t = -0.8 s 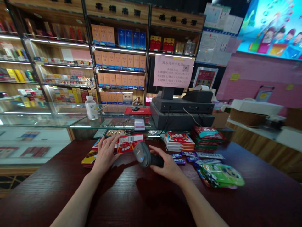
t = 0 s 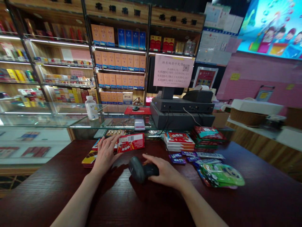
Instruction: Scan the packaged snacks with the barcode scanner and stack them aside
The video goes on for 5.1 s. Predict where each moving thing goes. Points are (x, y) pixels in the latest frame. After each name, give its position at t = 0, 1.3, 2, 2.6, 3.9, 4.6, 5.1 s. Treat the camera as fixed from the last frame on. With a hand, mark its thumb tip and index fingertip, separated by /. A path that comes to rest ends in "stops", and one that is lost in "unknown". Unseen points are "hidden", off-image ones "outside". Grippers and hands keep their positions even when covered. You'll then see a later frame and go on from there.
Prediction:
red snack box: (131, 143) (139, 145) (139, 141) (122, 138) (106, 143) stops
left hand: (120, 150)/(120, 135) (126, 150)/(129, 135) (125, 144)/(123, 134) (106, 139)/(106, 138) (92, 147)/(93, 146) (91, 148)/(93, 146) (87, 145)/(91, 142)
right hand: (150, 179)/(143, 155) (154, 152)/(152, 142) (153, 144)/(151, 142) (133, 144)/(135, 138) (119, 147)/(116, 141) (119, 148)/(117, 140) (127, 148)/(123, 140)

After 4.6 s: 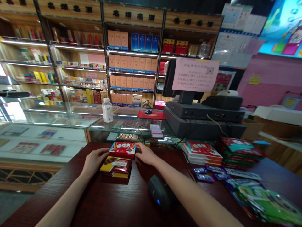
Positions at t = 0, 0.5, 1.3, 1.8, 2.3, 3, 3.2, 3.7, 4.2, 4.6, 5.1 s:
red snack box: (203, 149) (203, 149) (203, 149) (203, 149) (204, 149) (200, 153) (191, 153) (169, 153) (167, 155) (168, 162) (167, 163)
left hand: (109, 153)/(110, 151) (106, 150)/(108, 147) (153, 148)/(154, 146) (181, 154)/(183, 149) (195, 159)/(193, 144) (190, 162)/(190, 150) (179, 160)/(182, 154) (157, 159)/(158, 153) (152, 162)/(155, 149) (155, 167)/(159, 148) (154, 166)/(160, 149)
right hand: (137, 155)/(134, 146) (146, 156)/(140, 146) (187, 160)/(181, 149) (217, 161)/(210, 150) (220, 162)/(215, 145) (217, 166)/(212, 151) (209, 166)/(203, 153) (186, 162)/(182, 153) (184, 159)/(180, 156) stops

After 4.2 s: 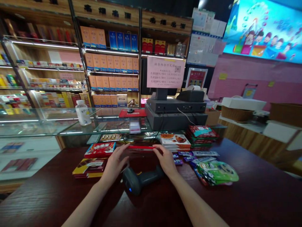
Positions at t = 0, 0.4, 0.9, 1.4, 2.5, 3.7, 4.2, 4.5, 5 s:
black barcode scanner: (139, 180) (139, 180) (139, 180) (139, 180) (137, 175) (140, 166) (137, 179) stops
red snack box: (141, 149) (142, 154) (141, 155) (139, 155) (121, 145) (123, 146) (124, 146) (128, 148) (138, 151)
left hand: (126, 157)/(129, 144) (129, 161)/(131, 143) (128, 160)/(131, 143) (127, 162)/(130, 144) (108, 154)/(110, 138) (110, 154)/(112, 139) (112, 155)/(113, 139) (115, 155)/(117, 140) (122, 157)/(128, 144)
right hand: (155, 149)/(153, 147) (157, 147)/(154, 146) (156, 148)/(152, 146) (155, 148)/(152, 146) (146, 182)/(137, 164) (147, 176)/(142, 151) (145, 189)/(137, 163) (147, 162)/(145, 154) (155, 149)/(150, 152)

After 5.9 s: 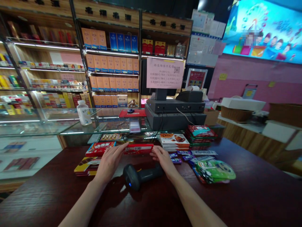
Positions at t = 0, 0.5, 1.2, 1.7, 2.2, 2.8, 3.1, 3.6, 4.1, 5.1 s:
red snack box: (139, 149) (135, 146) (120, 143) (103, 143) (100, 145) stops
left hand: (123, 153)/(128, 143) (118, 149)/(120, 147) (104, 150)/(104, 144) (88, 149)/(89, 145) (77, 156)/(84, 147) (77, 158)/(85, 149) (78, 158)/(85, 149) (74, 158)/(82, 148) (85, 151)/(95, 144) (148, 146)/(153, 141)
right hand: (154, 146)/(150, 148) (149, 155)/(150, 144) (132, 152)/(133, 137) (114, 152)/(114, 137) (116, 149)/(110, 138) (115, 149)/(108, 139) (114, 150)/(109, 139) (122, 151)/(114, 139) (137, 151)/(128, 141) (182, 148)/(173, 139)

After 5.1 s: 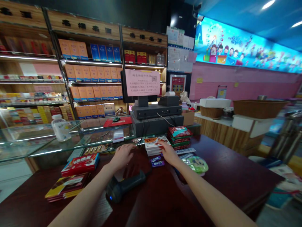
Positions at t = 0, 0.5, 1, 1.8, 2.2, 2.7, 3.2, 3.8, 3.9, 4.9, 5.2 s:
black barcode scanner: (123, 186) (123, 186) (123, 186) (123, 186) (123, 186) (123, 186) (123, 186) (121, 187) (120, 188) (131, 176) (132, 175)
white and orange Dove chocolate box: (156, 142) (157, 142) (156, 147) (146, 149) (132, 151) (119, 155) (114, 158) (106, 159) stops
left hand: (130, 154)/(136, 148) (149, 152)/(148, 144) (150, 151)/(147, 148) (139, 162)/(129, 143) (120, 165)/(120, 146) (110, 164)/(108, 148) (100, 161)/(104, 155) (100, 165)/(101, 157) (100, 165)/(102, 158) (97, 167)/(99, 156) (97, 167)/(99, 156)
right hand: (164, 150)/(156, 143) (169, 154)/(161, 143) (168, 155)/(161, 146) (158, 157)/(154, 147) (144, 158)/(139, 150) (133, 160)/(129, 153) (128, 161)/(123, 155) (127, 190)/(122, 171) (128, 200)/(121, 176) (136, 184)/(131, 161) (137, 184)/(131, 161)

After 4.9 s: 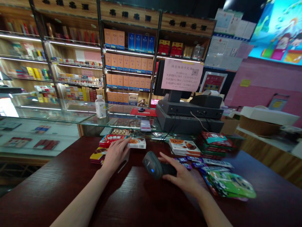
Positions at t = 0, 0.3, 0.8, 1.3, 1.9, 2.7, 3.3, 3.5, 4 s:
black barcode scanner: (158, 166) (159, 167) (160, 165) (151, 175) stops
white and orange Dove chocolate box: (136, 143) (137, 143) (137, 142) (136, 142) (137, 143) (151, 149) (150, 144) (151, 143) (144, 139)
left hand: (129, 147)/(131, 139) (129, 147)/(131, 138) (129, 147)/(131, 138) (129, 147)/(132, 140) (127, 146)/(131, 140) (133, 147)/(138, 143) (130, 144)/(132, 136) (130, 142)/(131, 135) (127, 141)/(127, 136)
right hand: (164, 177)/(161, 153) (166, 177)/(161, 153) (167, 175)/(163, 151) (161, 185)/(153, 162) (161, 174)/(157, 158) (168, 154)/(166, 146) (167, 154)/(165, 144) (168, 154)/(166, 144) (161, 151)/(160, 141)

